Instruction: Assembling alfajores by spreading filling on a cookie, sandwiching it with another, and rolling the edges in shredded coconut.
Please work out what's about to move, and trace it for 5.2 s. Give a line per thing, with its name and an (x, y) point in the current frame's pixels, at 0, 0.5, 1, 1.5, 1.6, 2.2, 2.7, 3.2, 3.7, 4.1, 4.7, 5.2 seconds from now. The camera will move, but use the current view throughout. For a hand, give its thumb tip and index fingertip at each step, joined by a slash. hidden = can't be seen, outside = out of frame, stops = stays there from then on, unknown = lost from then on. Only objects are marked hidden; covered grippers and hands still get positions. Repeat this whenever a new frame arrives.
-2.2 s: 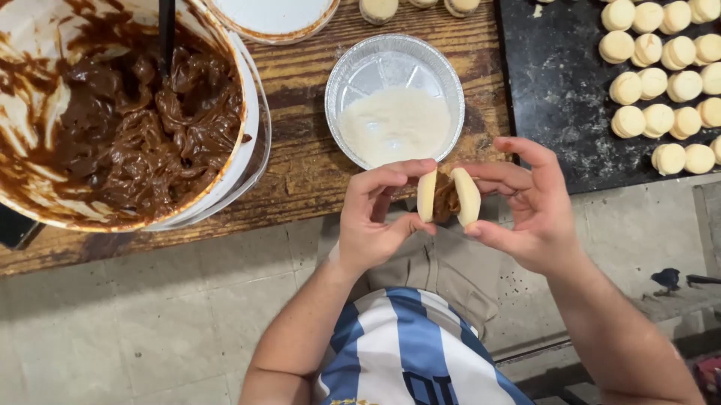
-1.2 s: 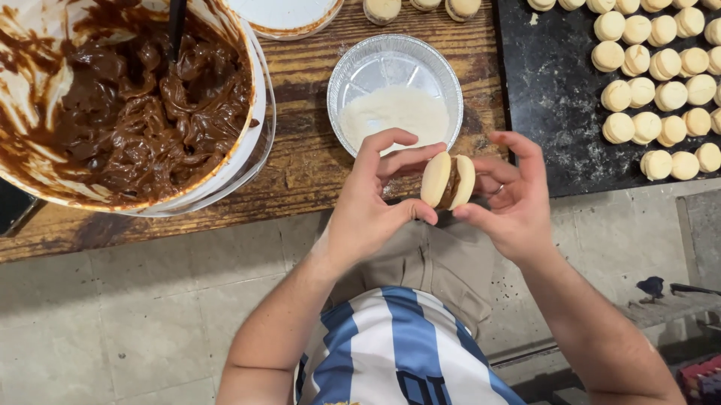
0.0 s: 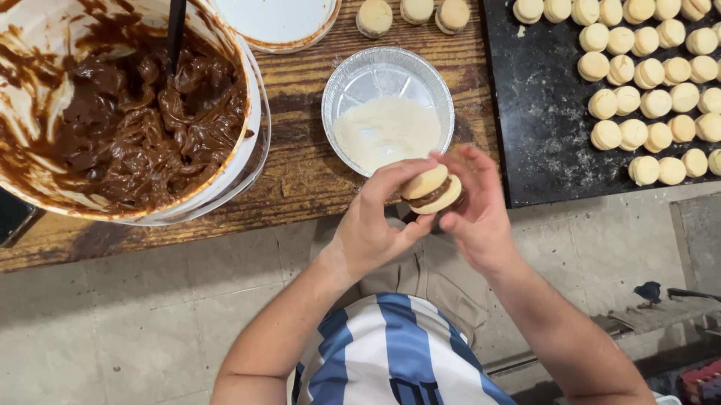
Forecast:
filled alfajor sandwich cookie: (431, 189) (438, 198) (436, 203) (434, 207) (431, 211) (423, 215) (410, 206) (401, 208) (404, 207) (401, 200) stops
left hand: (438, 219)/(411, 170) (442, 223)/(429, 158) (441, 235)/(420, 159) (440, 251)/(415, 178) (439, 243)/(409, 179) (424, 259)/(421, 199) (418, 247)/(406, 190) (405, 232)/(391, 187) (402, 237)/(397, 184) (406, 224)/(392, 178) (409, 229)/(392, 177) (406, 243)/(387, 179)
right hand: (445, 221)/(464, 149) (438, 226)/(475, 142) (441, 227)/(459, 151) (465, 207)/(426, 160) (462, 208)/(421, 163) (450, 209)/(405, 172) (441, 198)/(405, 173) (422, 203)/(400, 171) (420, 207)/(399, 167) (421, 194)/(403, 172) (422, 188)/(403, 167) (422, 183)/(402, 172)

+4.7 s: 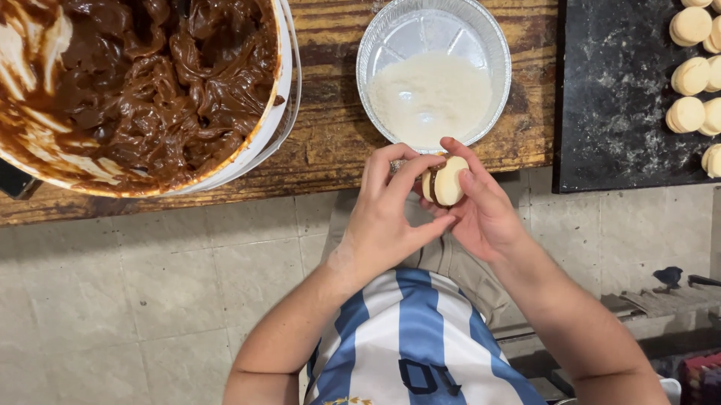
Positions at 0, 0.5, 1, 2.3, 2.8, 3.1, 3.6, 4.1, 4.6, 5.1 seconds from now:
filled alfajor sandwich cookie: (444, 181) (442, 179) (438, 193) (437, 179) (434, 186) (437, 189) (432, 186) (440, 186) (446, 174) (456, 163)
left hand: (449, 218)/(438, 159) (441, 232)/(430, 159) (433, 237)/(436, 163) (428, 236)/(433, 157) (419, 210)/(428, 161) (429, 240)/(431, 160) (434, 216)/(426, 153) (438, 215)/(438, 153) (443, 235)/(445, 169) (423, 271)/(442, 205)
right hand: (468, 172)/(445, 142) (467, 164)/(443, 147) (462, 178)/(428, 168) (462, 163)/(422, 156) (457, 173)/(425, 168) (462, 180)/(425, 171) (459, 176)/(422, 173) (467, 173)/(425, 149) (476, 162)/(432, 150) (487, 151)/(444, 143)

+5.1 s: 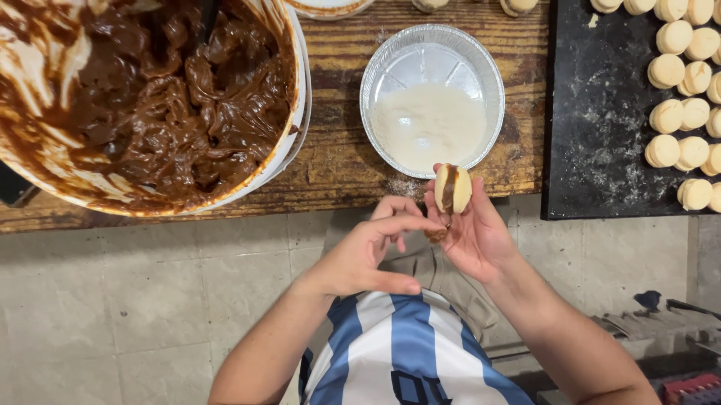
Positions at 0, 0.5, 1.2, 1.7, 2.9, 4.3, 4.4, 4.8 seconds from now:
filled alfajor sandwich cookie: (452, 189) (488, 163) (439, 149) (463, 129) (443, 122) stops
left hand: (420, 294)/(439, 231) (302, 207)/(245, 144) (292, 252)/(238, 201) (352, 269)/(348, 228) (356, 174)/(347, 139) (353, 175)/(337, 135) stops
right hand: (481, 179)/(441, 169) (519, 163)/(490, 128) (438, 170)/(432, 115) (463, 148)/(453, 83) (434, 143)/(432, 85) (436, 143)/(421, 88) stops

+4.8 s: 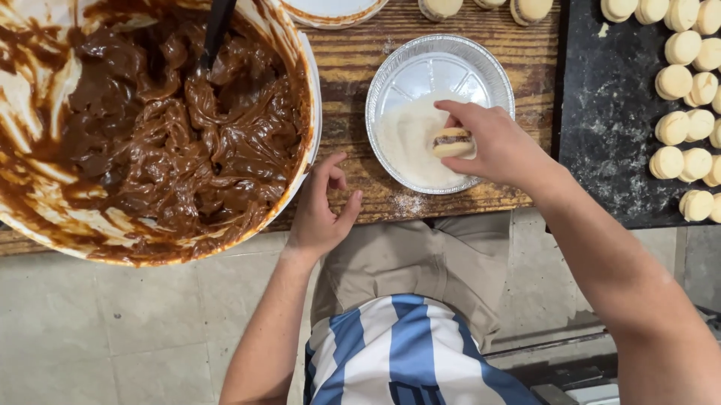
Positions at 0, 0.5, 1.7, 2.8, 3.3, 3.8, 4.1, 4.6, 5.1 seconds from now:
filled alfajor sandwich cookie: (452, 143) (443, 143) (445, 147) (411, 136) (411, 141) (413, 139) (418, 140) (431, 135) (416, 142)
left hand: (358, 195)/(344, 156) (358, 194)/(342, 155) (359, 197)/(345, 157) (357, 196)/(344, 157) (356, 195)/(342, 155) (356, 195)/(341, 155) (354, 195)/(341, 162) (354, 196)/(339, 173) (355, 196)/(342, 158)
right hand: (446, 162)/(435, 105) (441, 165)/(429, 107) (442, 166)/(427, 114) (414, 158)/(399, 106) (409, 159)/(395, 109) (410, 159)/(403, 106) (419, 160)/(410, 104) (434, 138)/(428, 88) (411, 163)/(400, 111)

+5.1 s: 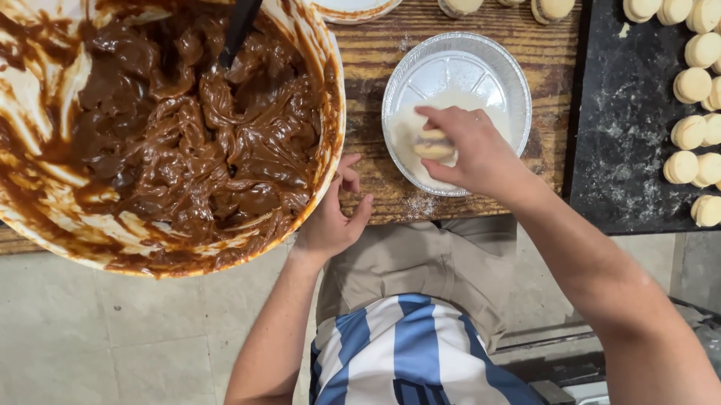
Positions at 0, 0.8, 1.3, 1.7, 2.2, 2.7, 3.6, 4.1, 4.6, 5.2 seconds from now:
filled alfajor sandwich cookie: (434, 144) (439, 144) (444, 147) (442, 150) (450, 152) (482, 122) outside (268, 20) (281, 15) (281, 15)
left hand: (369, 198)/(357, 160) (368, 198)/(356, 158) (368, 198)/(356, 158) (369, 199)/(357, 160) (369, 198)/(357, 157) (369, 198)/(356, 157) (367, 202)/(365, 174) (368, 207)/(368, 173) (370, 206)/(366, 173) (315, 321)/(238, 280)
right hand: (427, 165)/(418, 112) (432, 163)/(436, 105) (442, 169)/(438, 111) (444, 172)/(437, 111) (445, 171)/(437, 111) (497, 110)/(479, 91) outside (271, 43)/outside (335, 8)/outside (503, 239)/(517, 201)

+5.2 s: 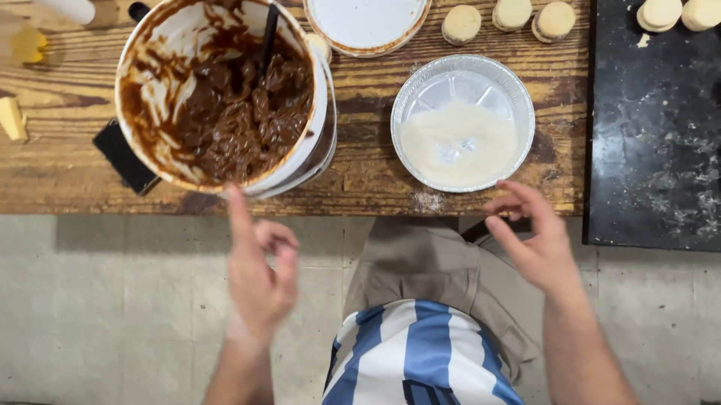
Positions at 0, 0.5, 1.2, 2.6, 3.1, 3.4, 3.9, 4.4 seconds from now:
plain round pale cookie: (661, 10) (661, 10) (661, 10) (661, 10) (661, 10) (659, 12) (660, 73) (638, 88)
plain round golden cookie: (651, 23) (651, 23) (651, 23) (651, 23) (651, 23) (651, 21) (617, 89) (617, 89)
left hand: (295, 240)/(240, 190) (290, 231)/(227, 183) (239, 225)/(190, 175) (225, 247)/(216, 208) (285, 222)/(251, 205) unknown
right hand: (489, 219)/(500, 182) (451, 272)/(457, 234) (453, 277)/(458, 238) (535, 202)/(561, 161) (655, 60)/(714, 8) (639, 28)/outside (637, 95)/(690, 27) (616, 110)/(653, 36)

